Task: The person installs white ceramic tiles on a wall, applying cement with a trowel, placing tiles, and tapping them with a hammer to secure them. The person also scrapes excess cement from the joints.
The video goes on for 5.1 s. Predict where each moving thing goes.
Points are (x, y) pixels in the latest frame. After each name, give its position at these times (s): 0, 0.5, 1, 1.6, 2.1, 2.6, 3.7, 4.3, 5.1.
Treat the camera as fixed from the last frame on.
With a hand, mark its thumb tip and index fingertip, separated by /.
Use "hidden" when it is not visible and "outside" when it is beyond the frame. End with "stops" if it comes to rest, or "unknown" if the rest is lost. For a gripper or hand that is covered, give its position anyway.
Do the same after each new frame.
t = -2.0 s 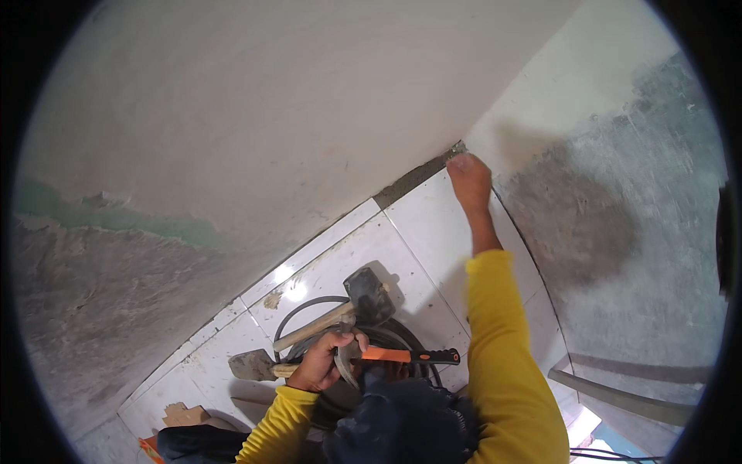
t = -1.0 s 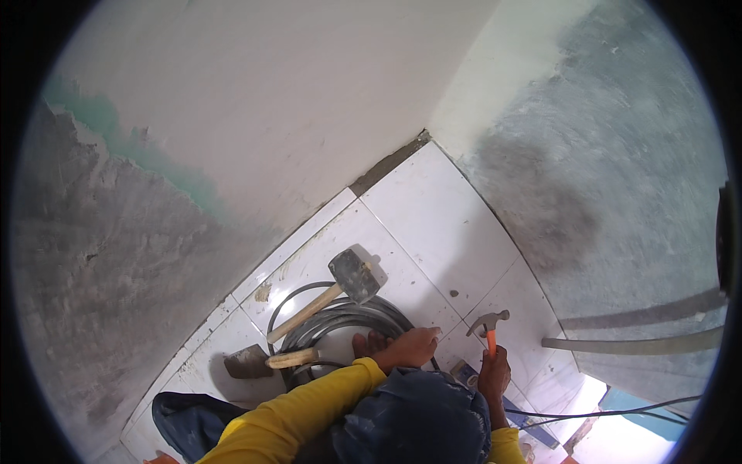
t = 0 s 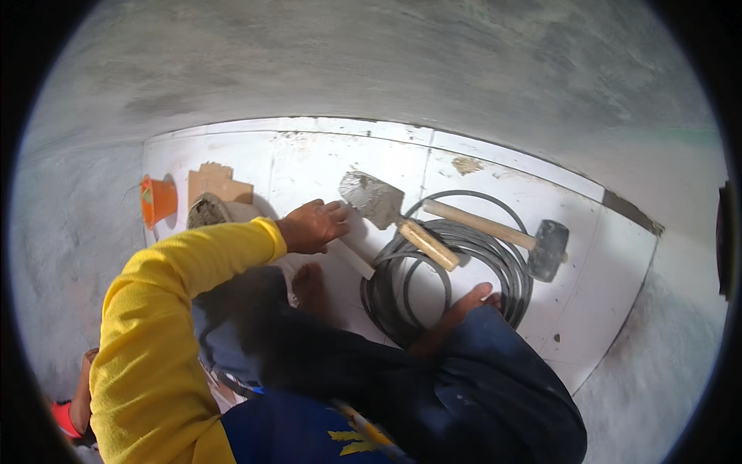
narrow white tile strip: (351, 258) (468, 229) (621, 233) (623, 208) stops
left hand: (327, 245)/(342, 230) (428, 248)/(451, 219) (586, 229)/(583, 211) (591, 199)/(587, 194) (586, 202)/(585, 194) (587, 204)/(586, 196) (577, 201)/(580, 195) (588, 211)/(586, 200) (586, 213)/(587, 195)
right hand: (531, 384)/(537, 387) (513, 287)/(516, 271) (640, 239)/(632, 234) (640, 215)/(637, 219) (640, 219)/(635, 220) (640, 222)/(635, 225) (623, 217)/(635, 226) stops

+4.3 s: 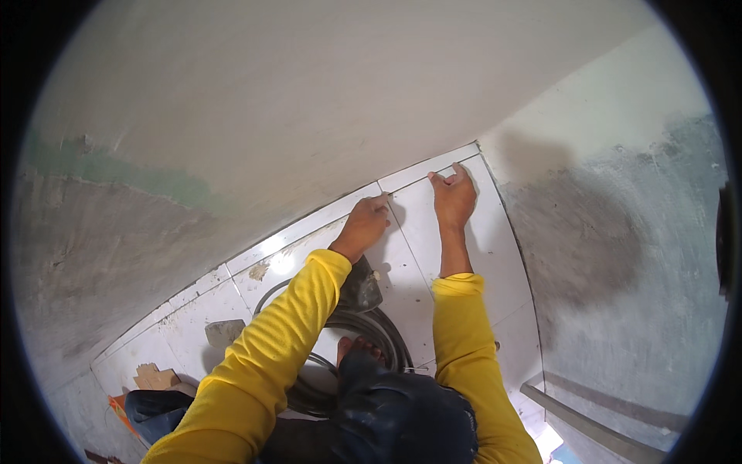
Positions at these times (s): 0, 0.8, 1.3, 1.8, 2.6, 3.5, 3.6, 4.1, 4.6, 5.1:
narrow white tile strip: (429, 167) (428, 167) (428, 166) (419, 223) (100, 457) outside outside outside outside outside
pointed trowel with wooden handle: hidden hidden hidden hidden hidden (251, 462) (242, 462) (228, 462) outside outside
left hand: (388, 208)/(387, 197) (390, 210)/(386, 191) (384, 199)/(385, 190) (346, 256)/(350, 253) outside/(94, 449) outside outside outside outside outside
right hand: (431, 175)/(456, 166) (427, 172)/(456, 163) (427, 170)/(435, 171) (410, 238)/(419, 226) (136, 401)/(127, 393) (237, 453)/(228, 449) (225, 455)/(220, 453) (222, 456)/(219, 456) outside/(233, 458) outside/(214, 460)

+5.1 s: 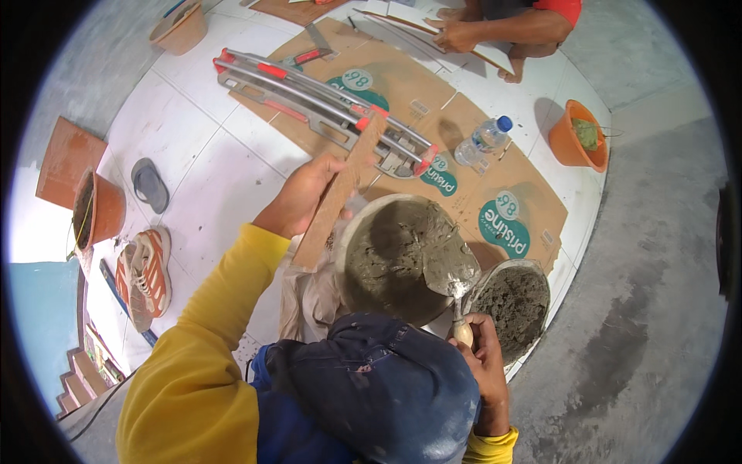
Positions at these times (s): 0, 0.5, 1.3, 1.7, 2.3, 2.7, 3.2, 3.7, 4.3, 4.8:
narrow white tile strip: (341, 191) (398, 250) (391, 255) (405, 260) (404, 240) (413, 253) (406, 222) (417, 217) (421, 208) (360, 167)
pointed trowel with wooden handle: (452, 274) (497, 246) (471, 288) (470, 254) (481, 263) (473, 250) (483, 255) (466, 258) (451, 271) (428, 271)
left hand: (344, 160)/(371, 166) (415, 219)/(435, 224) (412, 218)/(433, 225) (427, 209)/(445, 225) (423, 191)/(443, 203) (435, 198)/(459, 214) (416, 169)/(445, 181) (424, 160)/(447, 171) (425, 151)/(455, 162) (355, 133)/(383, 136)
right hand: (456, 334)/(457, 319) (461, 301)/(481, 287) (454, 325)/(475, 317) (441, 303)/(460, 293) (457, 318)/(477, 300) (448, 303)/(468, 291) (457, 317)/(477, 301) (455, 324)/(474, 305) (444, 321)/(462, 309) (446, 324)/(455, 307)

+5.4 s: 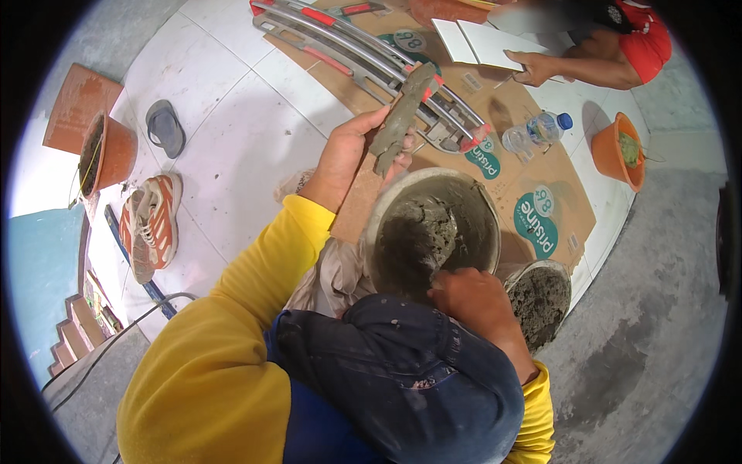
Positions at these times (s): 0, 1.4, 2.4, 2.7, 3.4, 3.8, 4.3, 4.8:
narrow white tile strip: (385, 148) (490, 189) (494, 151) (499, 172) (413, 113) (400, 120) (407, 121) (488, 170)
pointed trowel with wooden handle: (434, 244) (503, 240) (501, 265) (513, 265) (442, 237) (434, 250) (446, 266) (497, 247)
left hand: (380, 107)/(409, 111) (498, 136)/(522, 145) (493, 96)/(515, 117) (505, 112)/(528, 137) (400, 54)/(431, 60) (388, 58)/(417, 69) (398, 72)/(427, 79) (493, 115)/(513, 133)
right hand: (438, 294)/(445, 291) (471, 282)/(495, 282) (489, 329)/(512, 315) (476, 319)/(501, 311) (452, 291)/(462, 290) (441, 294)/(451, 297) (478, 314)/(475, 310) (468, 293)/(493, 289)

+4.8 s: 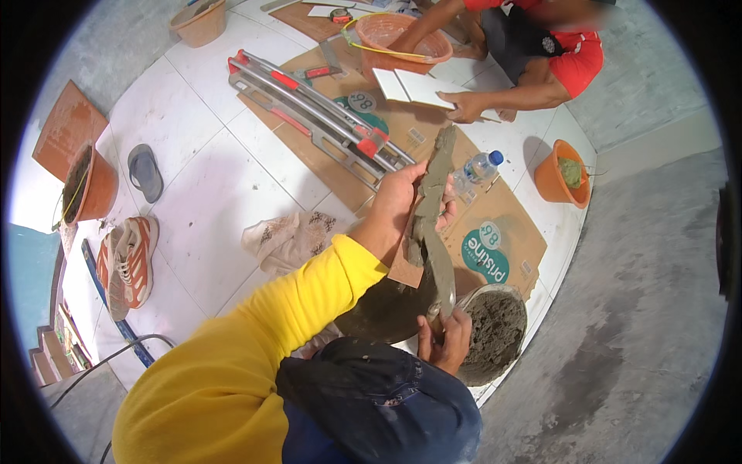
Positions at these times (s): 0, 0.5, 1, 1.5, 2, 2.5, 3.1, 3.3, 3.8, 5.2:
narrow white tile strip: (424, 209) (426, 173) (417, 172) (414, 178) (436, 210) (434, 196) (424, 188) (425, 178) (422, 201) (415, 217)
pointed trowel with wooden handle: (442, 276) (471, 263) (456, 284) (445, 303) (450, 278) (459, 307) (467, 292) (451, 287) (473, 273) (495, 274)
left hand: (425, 161)/(443, 174) (421, 128)/(440, 138) (407, 127)/(422, 135) (400, 136)/(413, 143) (439, 163)/(460, 174) (439, 156)/(452, 168) (427, 150)/(438, 157) (427, 143)/(439, 145) (431, 157)/(443, 162) (424, 177)/(445, 186)
right hand: (421, 321)/(442, 313) (462, 335)/(482, 316) (458, 347)/(476, 327) (436, 344)/(459, 340) (431, 321)/(452, 313) (490, 331)/(494, 327) (481, 332)/(495, 317) (480, 341)/(489, 324) (484, 333)/(499, 314) (460, 323)/(479, 318)

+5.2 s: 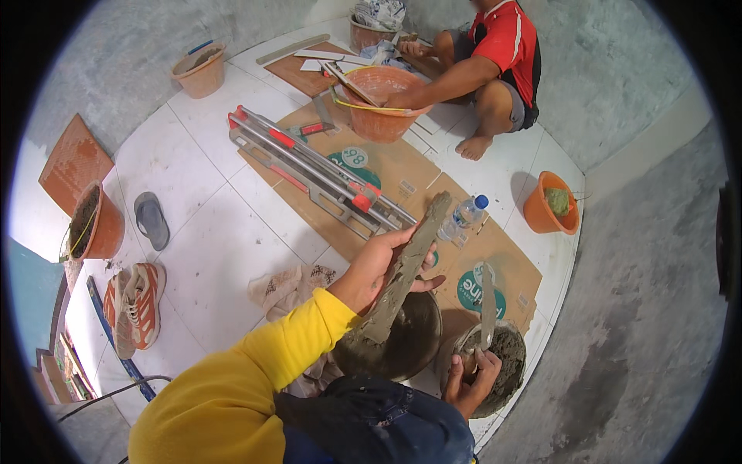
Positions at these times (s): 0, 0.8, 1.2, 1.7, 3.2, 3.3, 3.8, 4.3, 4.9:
narrow white tile strip: (407, 267) (386, 171) (387, 157) (386, 156) (374, 171) (374, 171) (382, 174) (383, 166) (389, 179)
pointed trowel with wooden handle: (487, 311) (487, 334) (493, 343) (492, 343) (483, 338) (474, 342) (479, 346) (489, 344) (484, 341)
left hand: (413, 229)/(433, 235) (381, 145)/(389, 149) (381, 138)/(387, 141) (381, 136)/(387, 138) (373, 150)/(382, 152) (376, 155)/(383, 155) (375, 154)/(382, 155) (375, 142)/(381, 144) (392, 153)/(401, 159)
right hand: (457, 360)/(475, 353) (461, 386)/(469, 379) (461, 394)/(472, 385) (463, 393)/(469, 386) (453, 390)/(458, 381) (445, 393)/(452, 386) (451, 389)/(461, 383) (453, 394)/(463, 387) (451, 385)/(459, 377)

